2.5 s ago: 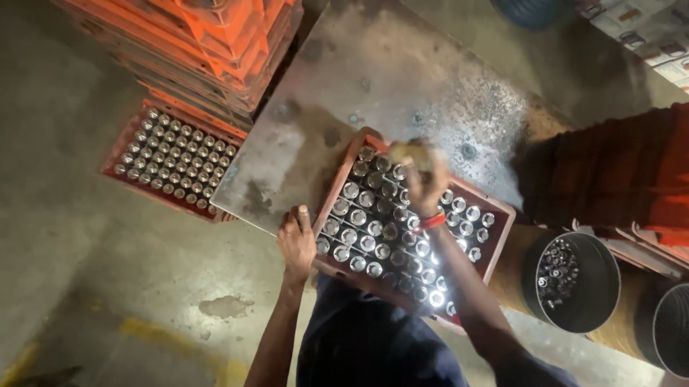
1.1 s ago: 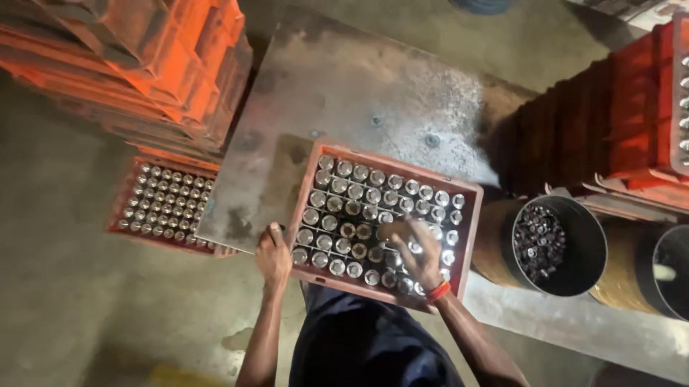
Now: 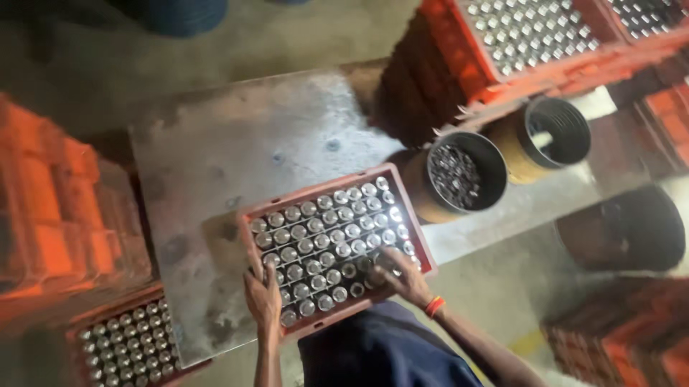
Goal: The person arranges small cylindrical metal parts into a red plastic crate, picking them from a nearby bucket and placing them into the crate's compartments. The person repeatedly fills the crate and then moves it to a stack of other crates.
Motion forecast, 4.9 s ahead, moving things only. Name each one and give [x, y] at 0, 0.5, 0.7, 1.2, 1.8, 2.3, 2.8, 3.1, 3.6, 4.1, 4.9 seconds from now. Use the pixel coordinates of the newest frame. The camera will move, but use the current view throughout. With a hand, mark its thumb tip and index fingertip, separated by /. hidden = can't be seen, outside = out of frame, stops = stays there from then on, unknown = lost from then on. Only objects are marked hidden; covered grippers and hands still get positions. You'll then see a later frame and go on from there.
red plastic crate of metal cylinders: [332, 249] [320, 245] [319, 245] [321, 245] [314, 278] [359, 302] [450, 292] [483, 274] [530, 240] [591, 177] outside
short white plastic rod: [380, 269] [423, 207] [441, 181] [452, 180] stops
left hand: [269, 260]/[256, 266] [253, 238]/[246, 255] [251, 239]/[243, 260] [249, 240]/[242, 257] [251, 249]/[236, 250] [295, 258]/[288, 257] [390, 260]/[379, 254] [430, 238]/[418, 238] [474, 207]/[464, 210] [528, 201]/[515, 202] [665, 111]/[634, 103]
right hand: [379, 269]/[382, 245] [439, 177]/[435, 159] [437, 178]/[434, 161] [378, 202]/[384, 202] [390, 265]/[387, 268] [432, 299]/[427, 302] [521, 290]/[508, 293] [557, 278]/[544, 289] [588, 230]/[577, 240] [668, 134]/[655, 147] outside

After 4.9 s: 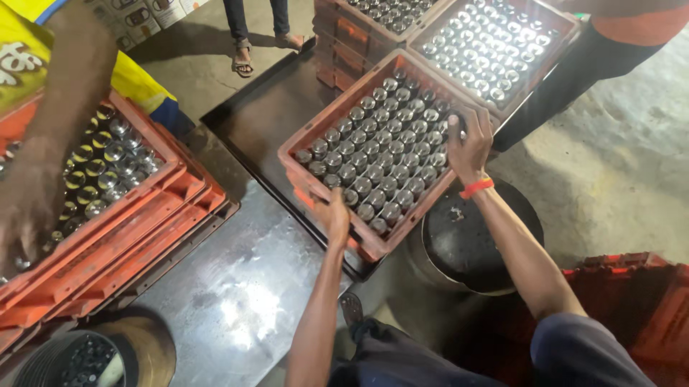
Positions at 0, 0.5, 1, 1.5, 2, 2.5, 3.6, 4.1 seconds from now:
red plastic crate of metal cylinders: [382, 148] [405, 134] hidden hidden hidden hidden hidden hidden
left hand: [335, 186]/[313, 181] [253, 386]/[269, 371] outside outside outside outside outside outside
right hand: [451, 116]/[455, 108] [305, 350]/[297, 328] outside outside outside outside outside outside

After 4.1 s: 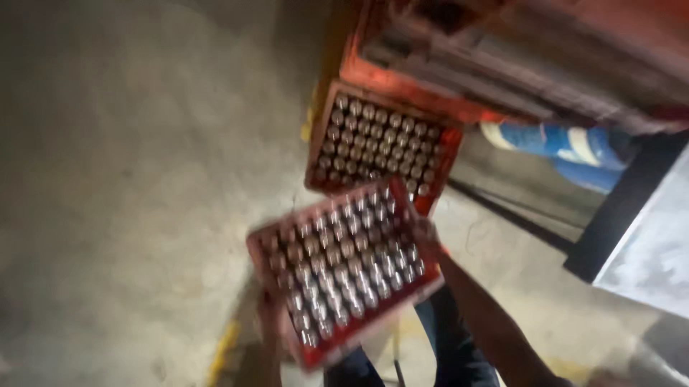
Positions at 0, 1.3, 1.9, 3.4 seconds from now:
red plastic crate of metal cylinders: [347, 269] [647, 264] [674, 224] [596, 194]
left hand: [288, 275]/[277, 281] [590, 227]/[549, 220] [617, 175]/[572, 176] [600, 160]/[553, 163]
right hand: [401, 209]/[398, 205] outside outside outside

